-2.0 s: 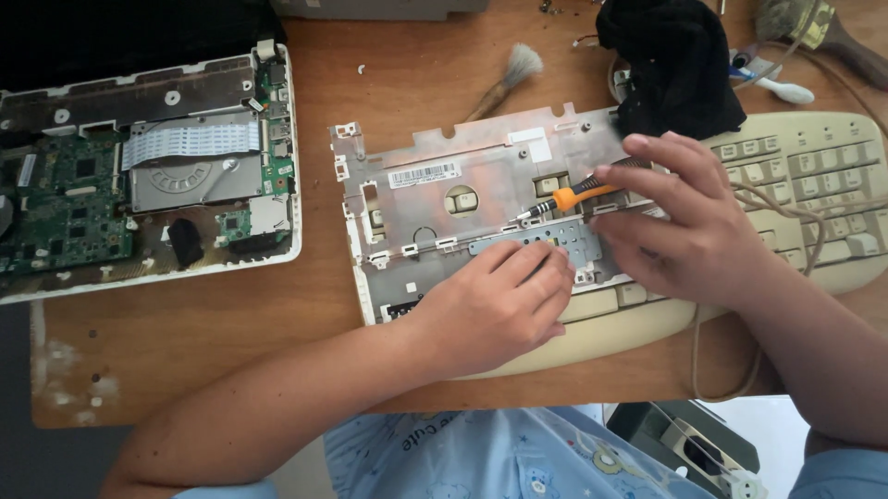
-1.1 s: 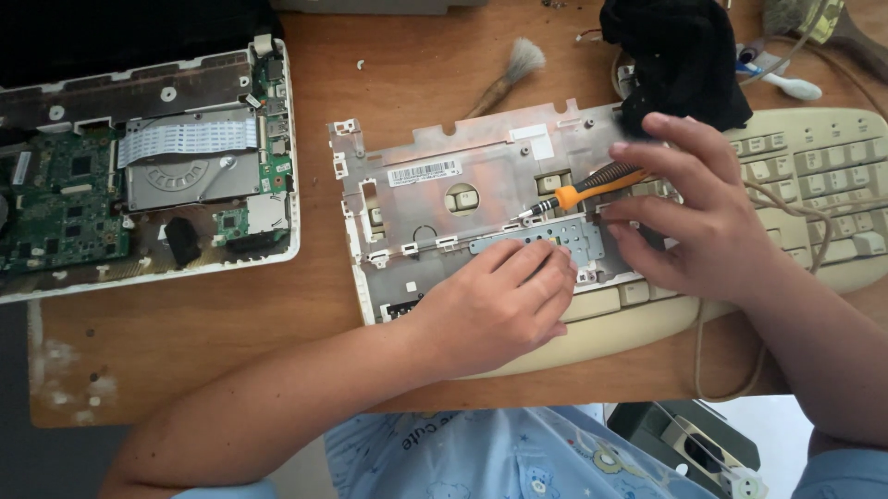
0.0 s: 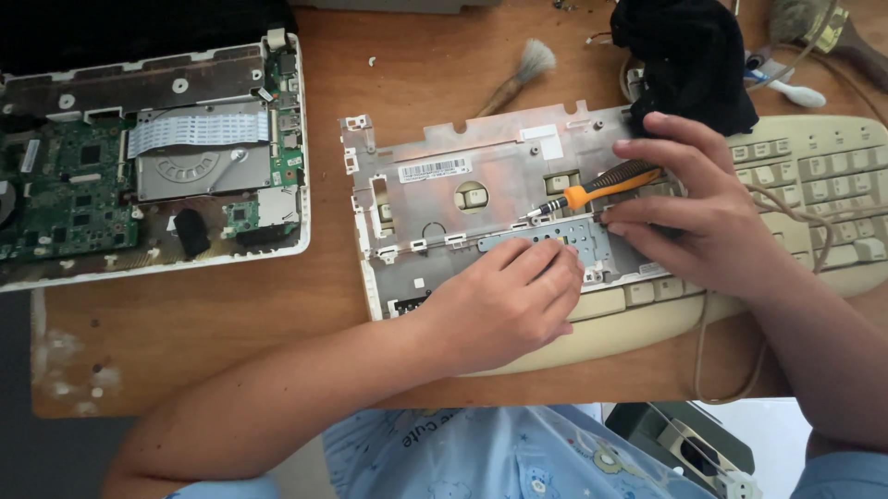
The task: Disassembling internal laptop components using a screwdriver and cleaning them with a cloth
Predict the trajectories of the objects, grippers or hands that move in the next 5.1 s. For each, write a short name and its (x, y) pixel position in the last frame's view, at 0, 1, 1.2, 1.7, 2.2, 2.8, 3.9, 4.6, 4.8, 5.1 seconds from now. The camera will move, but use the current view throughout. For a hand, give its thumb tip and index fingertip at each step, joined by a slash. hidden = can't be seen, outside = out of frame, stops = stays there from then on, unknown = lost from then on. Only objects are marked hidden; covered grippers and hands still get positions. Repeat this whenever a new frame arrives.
orange and black screwdriver: (588, 193) (588, 193) (588, 193) (588, 193) (588, 193) (688, 99) (665, 183) (650, 191) (646, 191) (644, 196)
left hand: (572, 316)/(571, 267) (572, 317)/(571, 268) (572, 317)/(572, 268) (572, 317)/(573, 268) (574, 317)/(572, 271) (579, 327)/(573, 279) (587, 255)/(590, 240) stops
right hand: (614, 221)/(611, 219) (614, 213)/(616, 213) (611, 214)/(621, 212) (608, 211)/(619, 211) (617, 207)/(621, 200) (688, 138)/(725, 88) (682, 190)/(682, 121) (668, 210)/(669, 141) (660, 211)/(663, 141) (654, 217)/(660, 146)

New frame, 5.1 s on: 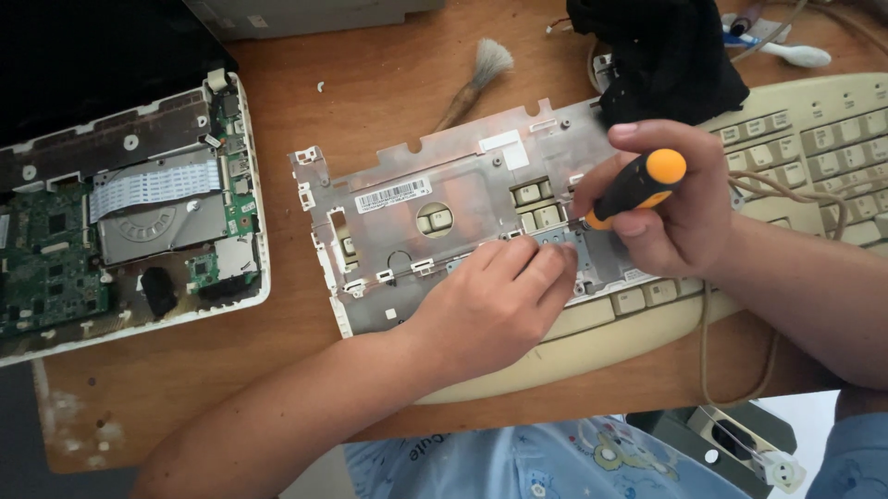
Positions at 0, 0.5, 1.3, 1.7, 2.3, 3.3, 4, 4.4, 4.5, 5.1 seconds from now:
orange and black screwdriver: (613, 205) (615, 205) (605, 201) (623, 207) (628, 222) (615, 215) stops
left hand: (560, 264)/(561, 249) (558, 269)/(568, 244) (548, 273)/(558, 261) (559, 275)/(564, 250) (574, 282)/(565, 259) (567, 278)/(564, 257) (565, 274)/(567, 252) (565, 275)/(565, 252) (564, 274)/(565, 250) (542, 270)/(554, 264)
right hand: (626, 228)/(626, 147) (617, 224)/(665, 137) (590, 212)/(620, 136) (614, 213)/(653, 159) (622, 233)/(676, 182) (629, 222)/(652, 164) (620, 225)/(661, 189) (614, 220)/(666, 161) (610, 231)/(633, 175) (634, 201)/(637, 144)

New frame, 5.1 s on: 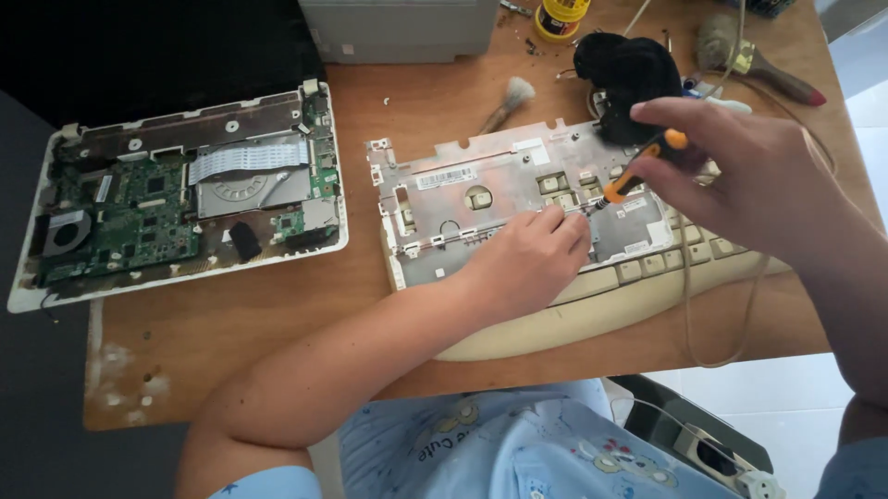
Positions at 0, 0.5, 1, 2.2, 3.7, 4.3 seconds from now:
left hand: (563, 240)/(571, 237) (566, 244)/(578, 234) (566, 242)/(577, 230) (578, 240)/(582, 223) stops
right hand: (637, 172)/(638, 131) (633, 196)/(600, 118) (628, 176)/(594, 144) (617, 204)/(635, 133) (660, 181)/(643, 141) (615, 214)/(642, 159)

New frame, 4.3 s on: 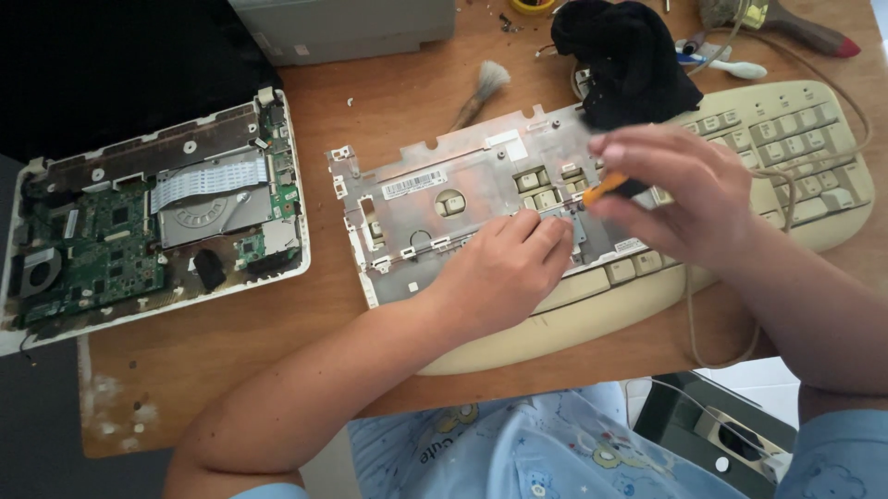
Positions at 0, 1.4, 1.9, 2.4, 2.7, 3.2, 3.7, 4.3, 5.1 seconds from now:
orange and black screwdriver: (605, 189) (610, 181) (615, 176) (609, 175) (604, 181) (610, 170) (612, 173) (648, 168) (614, 139)
left hand: (554, 241)/(561, 224) (565, 242)/(564, 225) (569, 250)/(566, 223) (570, 246)/(565, 221) (569, 244)/(565, 222) (570, 247)/(567, 222) (568, 251)/(565, 222) (569, 256)/(566, 214) (488, 219)/(507, 206)
right hand: (592, 217)/(616, 156) (619, 194)/(599, 139) (587, 198)/(594, 139) (584, 193)/(598, 136) (611, 191)/(590, 142) (590, 186)/(594, 127) (576, 193)/(620, 128) (624, 167)/(664, 108) (615, 108)/(632, 61)

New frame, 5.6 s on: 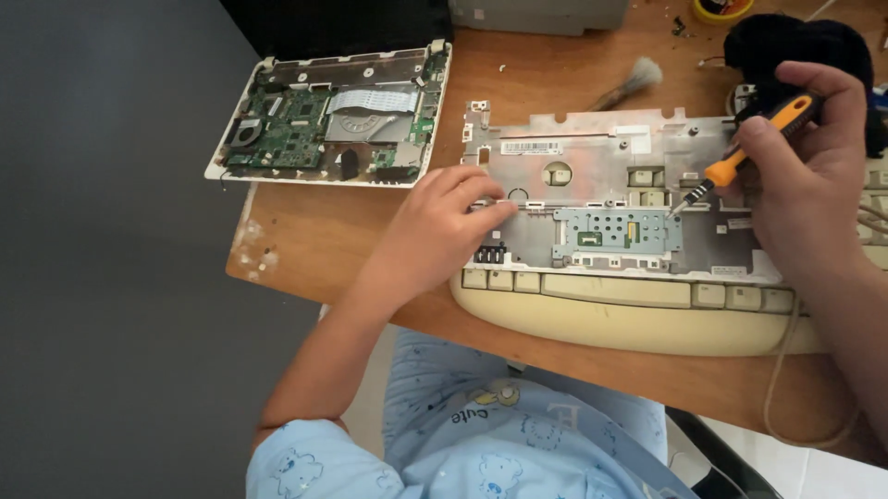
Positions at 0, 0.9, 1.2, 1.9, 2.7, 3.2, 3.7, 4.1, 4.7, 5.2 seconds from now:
orange and black screwdriver: (733, 162) (721, 168) (719, 167) (781, 124) (761, 133) stops
left hand: (486, 214)/(505, 209) (489, 221)/(491, 212) (493, 219)/(491, 218) (674, 237)/(677, 238) (680, 232)/(685, 234) (679, 231)/(687, 235) (672, 225)/(690, 230) (684, 226)/(676, 231) (677, 232)/(682, 239) (674, 229)/(681, 234)
right hand: (747, 122)/(785, 82) (732, 128)/(772, 86) (727, 130)/(767, 85) (824, 80)/(847, 63) (796, 89)/(828, 61) (789, 93)/(824, 63) stops

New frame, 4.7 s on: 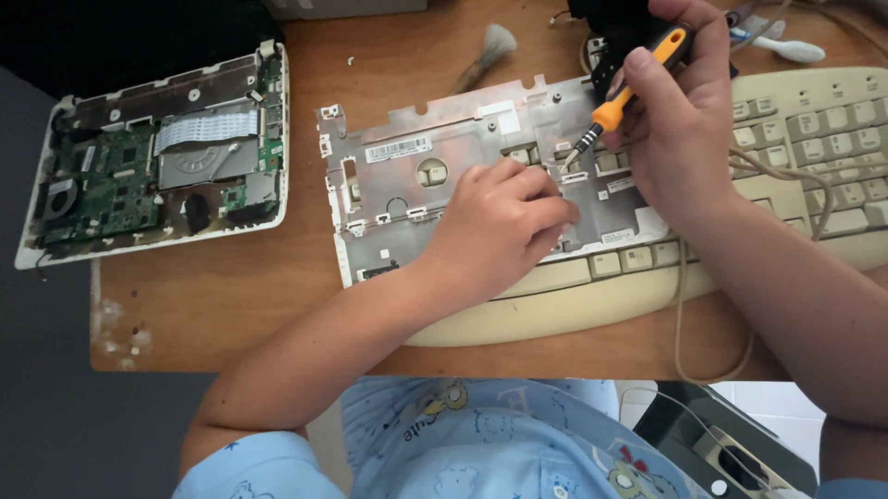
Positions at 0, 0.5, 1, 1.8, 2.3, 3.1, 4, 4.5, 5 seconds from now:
left hand: (562, 215)/(569, 221) (559, 212)/(566, 216) (550, 201)/(547, 219) (545, 200)/(545, 227) (547, 201)/(548, 227) (547, 210)/(552, 226) (555, 209)/(553, 222) stops
right hand: (633, 54)/(656, 16) (631, 54)/(654, 20) (630, 55)/(654, 20) (631, 56)/(655, 21) (631, 57)/(656, 22) (630, 57)/(658, 26) (630, 58)/(659, 36) stops

